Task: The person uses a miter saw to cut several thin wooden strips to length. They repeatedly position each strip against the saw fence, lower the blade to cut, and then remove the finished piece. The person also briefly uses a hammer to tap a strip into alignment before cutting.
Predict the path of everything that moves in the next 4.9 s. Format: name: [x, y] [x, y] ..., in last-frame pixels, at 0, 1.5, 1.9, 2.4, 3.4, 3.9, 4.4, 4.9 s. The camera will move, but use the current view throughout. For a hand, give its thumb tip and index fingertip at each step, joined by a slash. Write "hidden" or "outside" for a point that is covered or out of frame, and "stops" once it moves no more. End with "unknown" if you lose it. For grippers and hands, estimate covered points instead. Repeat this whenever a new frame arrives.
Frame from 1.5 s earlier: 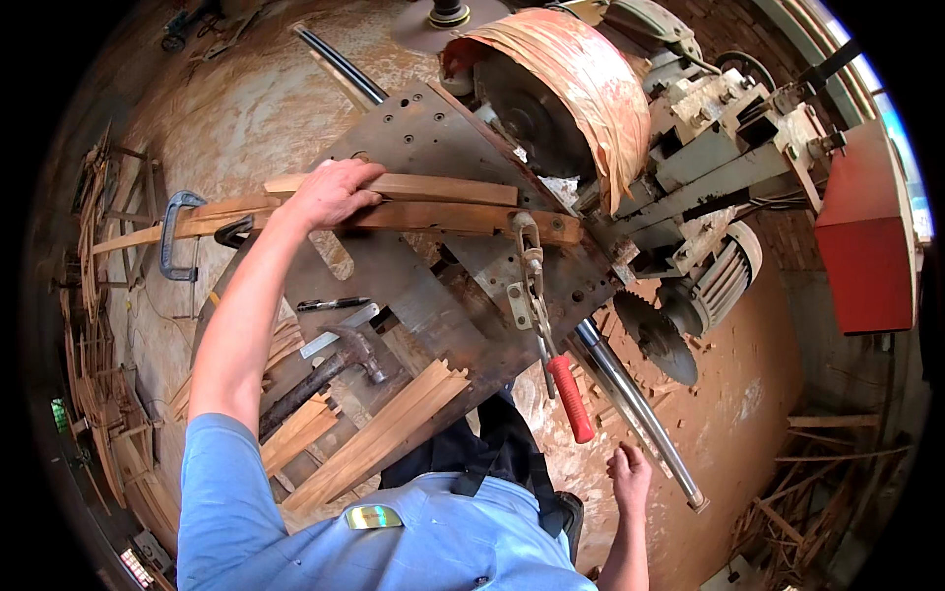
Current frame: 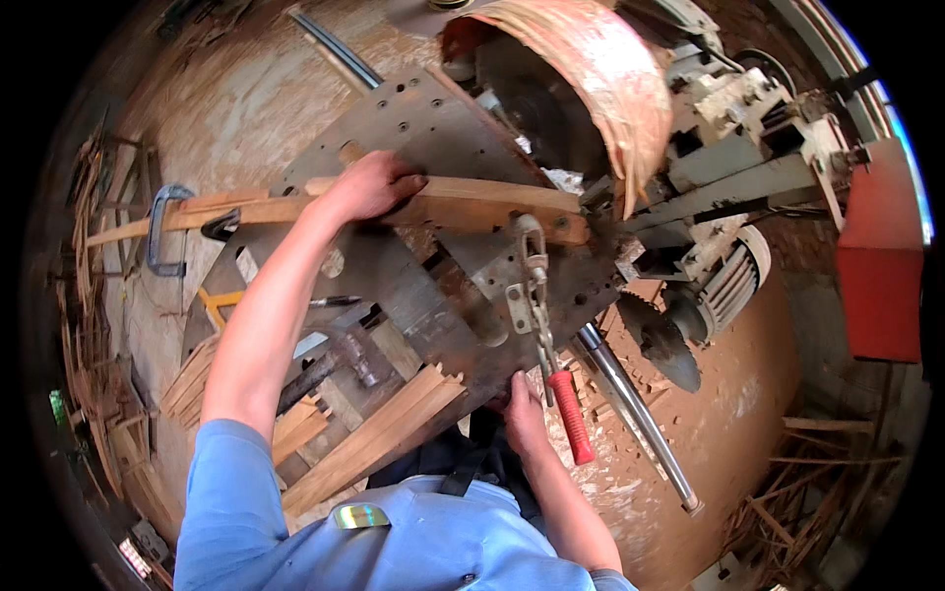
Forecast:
left hand: [423, 179]/[418, 176] [405, 180]/[394, 175] [409, 181]/[398, 175] [412, 181]/[403, 177] [405, 177]/[396, 176] stops
right hand: [520, 373]/[500, 371] [512, 375]/[501, 377] [511, 375]/[503, 376] [510, 371]/[493, 368] [496, 357]/[494, 352] [499, 353]/[496, 349] [495, 350]/[489, 347] [501, 348]/[490, 353]

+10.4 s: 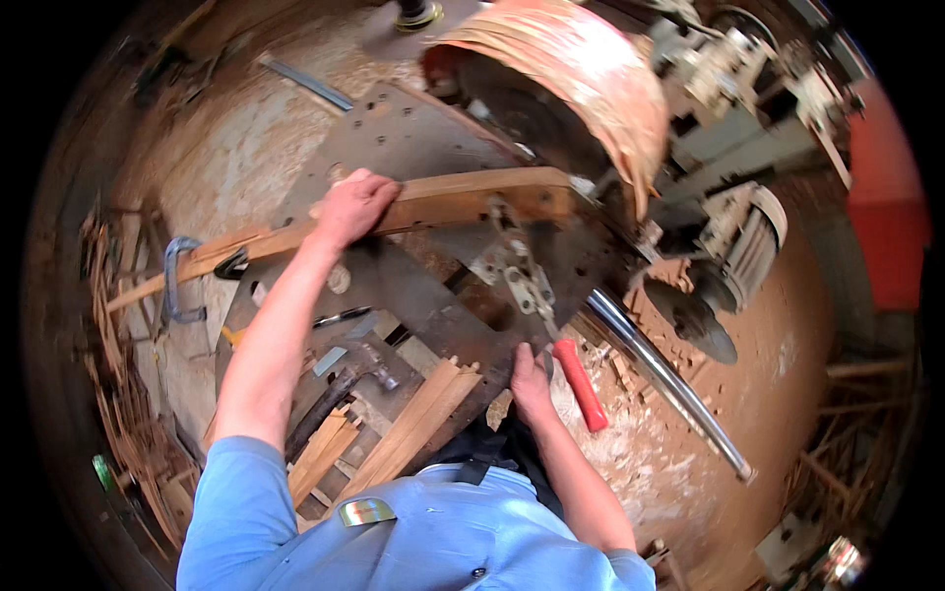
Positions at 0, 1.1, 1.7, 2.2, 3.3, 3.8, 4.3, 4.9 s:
short wooden strip: [440, 185] [453, 196] [450, 191] [448, 195] [450, 176] [460, 156] [459, 147] hidden
metal sliding saw table with jig: [413, 273] [433, 287] stops
left hand: [395, 187]/[392, 185] [399, 241]/[386, 190] [406, 237]/[390, 190] [415, 240]/[397, 187] [386, 226]/[377, 185] [389, 208]/[379, 163] [366, 190]/[354, 148] [545, 499]/[552, 487]
right hand: [523, 347]/[518, 347] [592, 415]/[585, 415] [871, 165]/[867, 168] [896, 208]/[893, 208] [719, 475]/[711, 476] [617, 537]/[610, 539] [598, 540]/[591, 539] [551, 523]/[556, 515]

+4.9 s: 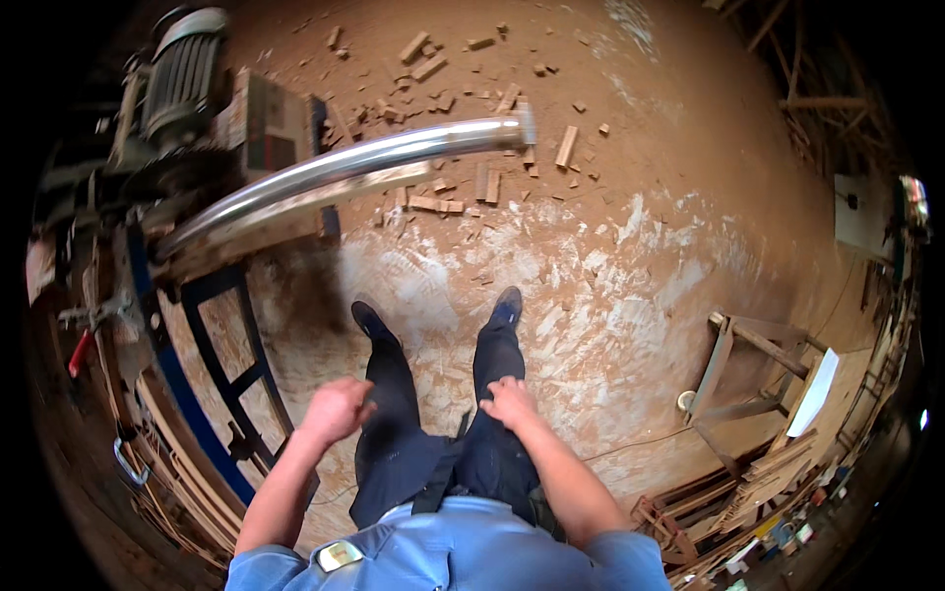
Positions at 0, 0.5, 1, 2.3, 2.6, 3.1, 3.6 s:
small dark wooden block: [481, 182] [481, 182] [481, 182] [481, 178] [514, 225] [493, 353] [275, 418]
left hand: [366, 403]/[364, 385] [449, 254]/[438, 242] [472, 209]/[457, 202] [476, 193]/[473, 197] [492, 239]/[503, 245] [465, 382]/[473, 350] [301, 492]/[267, 421]
right hand: [483, 404]/[491, 389] [483, 402]/[502, 387] [518, 408]/[537, 395] [547, 396]/[564, 382] [535, 393]/[549, 382] [492, 378]/[517, 319] [336, 347]/[329, 333]

